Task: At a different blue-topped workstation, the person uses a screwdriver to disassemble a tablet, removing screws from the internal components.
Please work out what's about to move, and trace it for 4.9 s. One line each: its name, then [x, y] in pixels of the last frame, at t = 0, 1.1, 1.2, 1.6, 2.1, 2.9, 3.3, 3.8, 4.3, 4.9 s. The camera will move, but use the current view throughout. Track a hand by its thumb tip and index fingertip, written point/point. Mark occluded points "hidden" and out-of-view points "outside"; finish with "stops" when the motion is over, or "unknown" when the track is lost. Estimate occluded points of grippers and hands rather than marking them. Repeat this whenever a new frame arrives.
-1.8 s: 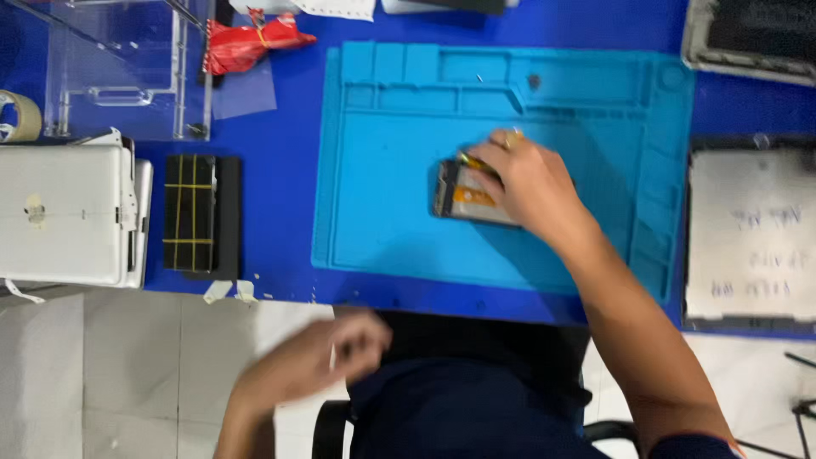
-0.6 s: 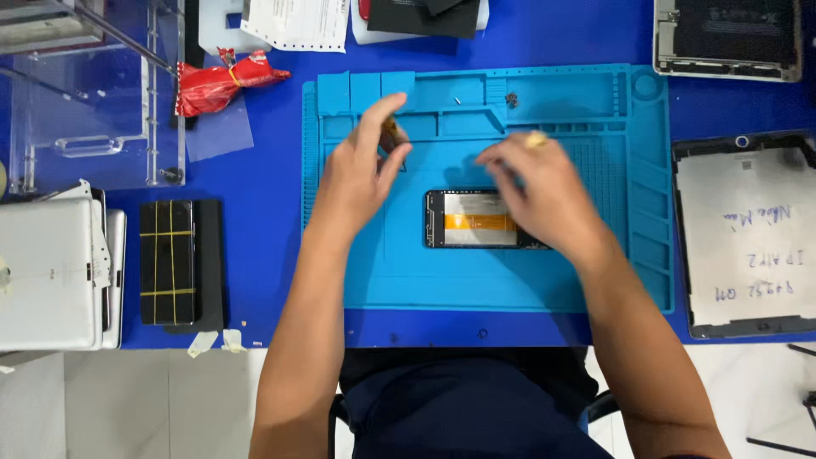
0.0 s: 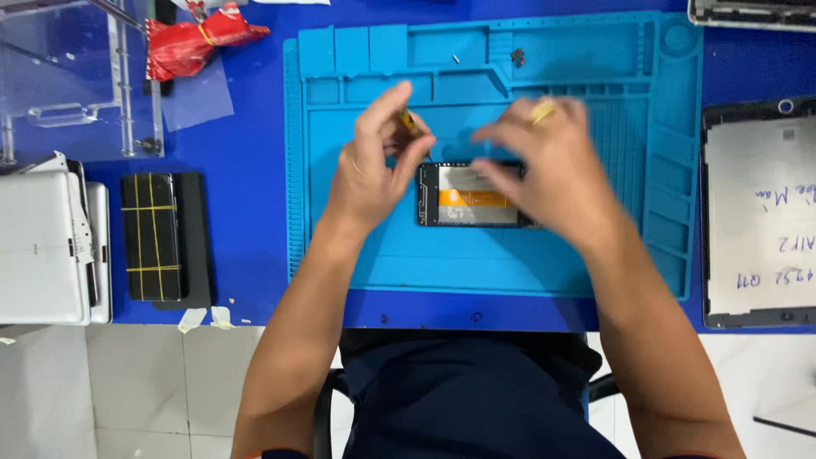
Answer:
black smartphone with open back: [492, 195] [493, 196] [492, 196] [492, 196] [490, 195] [490, 196] [489, 197] [478, 202] [471, 204] [472, 194]
small yellow-handled screwdriver: [413, 129] [431, 147] [430, 149] [426, 150] [427, 148] [424, 142] [422, 142] [350, 127] [287, 102] [303, 131]
left hand: [432, 149]/[402, 94] [438, 161]/[445, 124] [433, 159]/[442, 128] [437, 163]/[432, 125] [429, 157]/[439, 126] [439, 166]/[432, 117] [427, 161]/[423, 119] [369, 137]/[336, 95] [300, 111]/[248, 69] [348, 160]/[351, 128]
right hand: [477, 170]/[478, 145] [462, 168]/[463, 171] [461, 168]/[461, 169] [463, 171]/[461, 170] [457, 169]/[461, 170] [454, 171]/[452, 172] [447, 175]/[456, 171] [434, 168]/[444, 167] [411, 120]/[413, 123] [463, 236]/[453, 166]

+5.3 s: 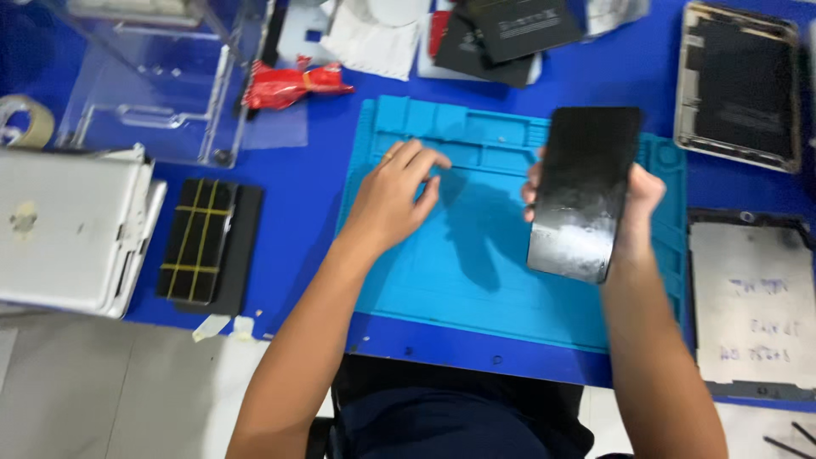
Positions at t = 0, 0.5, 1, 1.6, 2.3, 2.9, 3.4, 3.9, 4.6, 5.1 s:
black smartphone with open back: [584, 194] [584, 180] [616, 174] [786, 217] [651, 181] [625, 198] [623, 181] [641, 171] [608, 218] [607, 206]
left hand: [433, 188]/[444, 176] [534, 231]/[548, 165] [568, 374]/[573, 354] [435, 424]/[450, 393] [432, 416]/[445, 383] outside/[421, 408] [388, 367]/[414, 357] [419, 352]/[430, 346] [237, 355]/[228, 355] [253, 343]/[257, 349]
right hand: [632, 174]/[533, 156] [626, 151]/[572, 151] [663, 161]/[595, 132] [798, 185]/[740, 132] [699, 165]/[613, 144] [641, 171]/[621, 148] [643, 169]/[619, 146] [696, 163]/[617, 134] [616, 171]/[599, 157] [606, 161]/[592, 162]

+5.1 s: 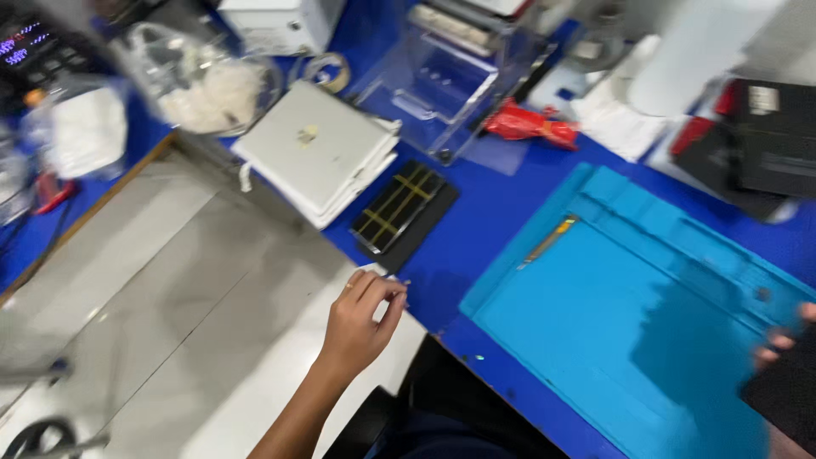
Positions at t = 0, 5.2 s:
left hand: [404, 297]/[404, 303] [459, 276]/[466, 273]
right hand: [813, 341]/[791, 331] outside

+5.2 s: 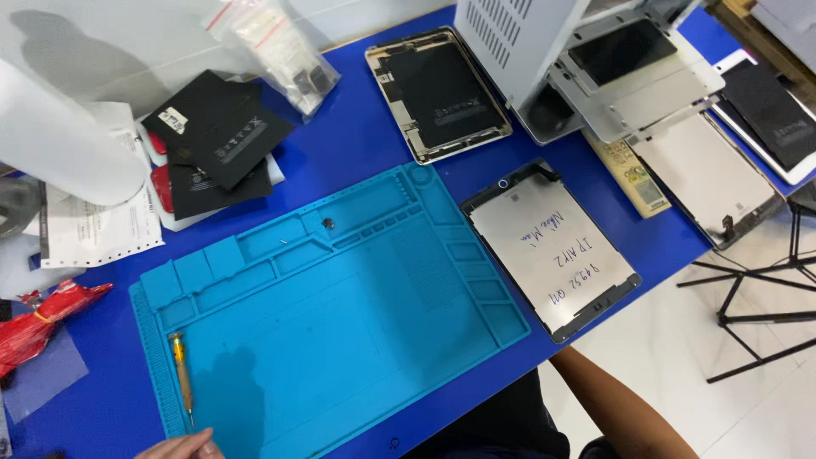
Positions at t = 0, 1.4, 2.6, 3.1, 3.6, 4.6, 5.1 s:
black smartphone with open back: hidden hidden hidden hidden hidden [360, 225] [303, 265]
left hand: [206, 442]/[211, 429] [454, 407]/[435, 355] outside outside outside [331, 337]/[314, 295] [239, 325]/[236, 319]
right hand: [529, 350]/[516, 334] [530, 298]/[496, 284] [524, 292]/[502, 291] [530, 280]/[507, 282] [523, 300]/[506, 303] [395, 198]/[318, 216] [315, 302]/[287, 255]

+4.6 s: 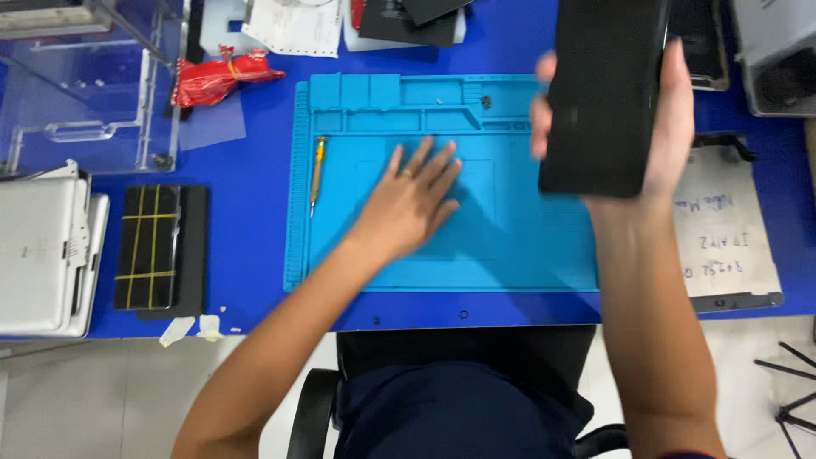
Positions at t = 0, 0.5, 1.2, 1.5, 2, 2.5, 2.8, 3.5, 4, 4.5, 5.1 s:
black smartphone with open back: [603, 83] [487, 122] [463, 192] [463, 191] [459, 185] [458, 185] [458, 185] [459, 187] [457, 188] [460, 191] [446, 204]
small yellow-handled screwdriver: [316, 175] [316, 175] [316, 175] [328, 152] [359, 116] [389, 145] [387, 146] [403, 143] [400, 143] [400, 150] [387, 151]
left hand: [458, 210]/[460, 166] [383, 163]/[384, 155] [406, 123]/[399, 119] [349, 150]/[333, 143] [365, 128]/[352, 109] [400, 162]/[386, 119] [399, 161]/[386, 120] [405, 153]/[414, 118] [400, 150]/[405, 112] [405, 159]/[411, 121] [391, 161]/[400, 127]
right hand: [670, 61]/[562, 59] [482, 160]/[476, 106] [454, 227]/[445, 183] [457, 228]/[446, 184] [456, 225]/[443, 175] [450, 228]/[435, 173] [450, 227]/[435, 173] [450, 226]/[435, 173] [451, 226]/[435, 172] [452, 225]/[440, 181] [432, 233]/[430, 182]

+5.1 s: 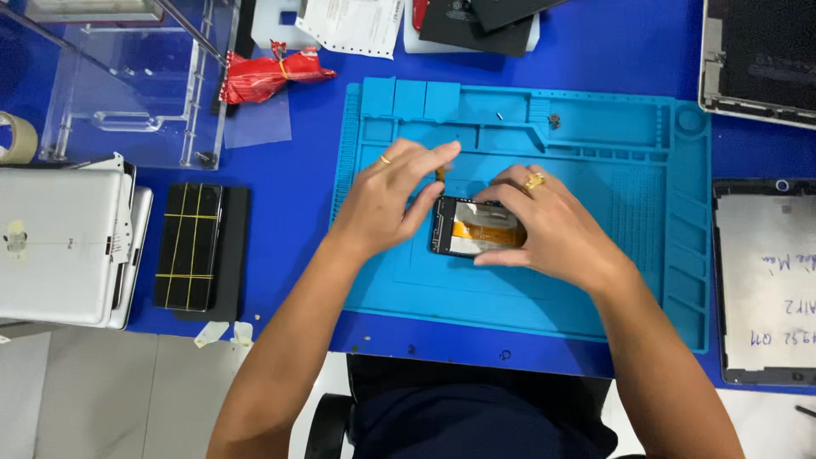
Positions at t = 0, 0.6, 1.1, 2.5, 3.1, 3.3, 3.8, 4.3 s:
small yellow-handled screwdriver: [441, 173] [432, 162] [399, 142] [444, 181] [440, 187] [444, 190] [448, 190] [452, 192]
left hand: [446, 185]/[461, 151] [443, 179]/[441, 129] [412, 161]/[393, 108] [451, 202]/[457, 152] [452, 201]/[459, 157] [453, 204]/[462, 163] [457, 206]/[471, 167] [459, 206]/[477, 167]
right hand: [478, 262]/[482, 205] [488, 212]/[484, 196] [446, 201]/[448, 193] [478, 205]/[474, 205] stops

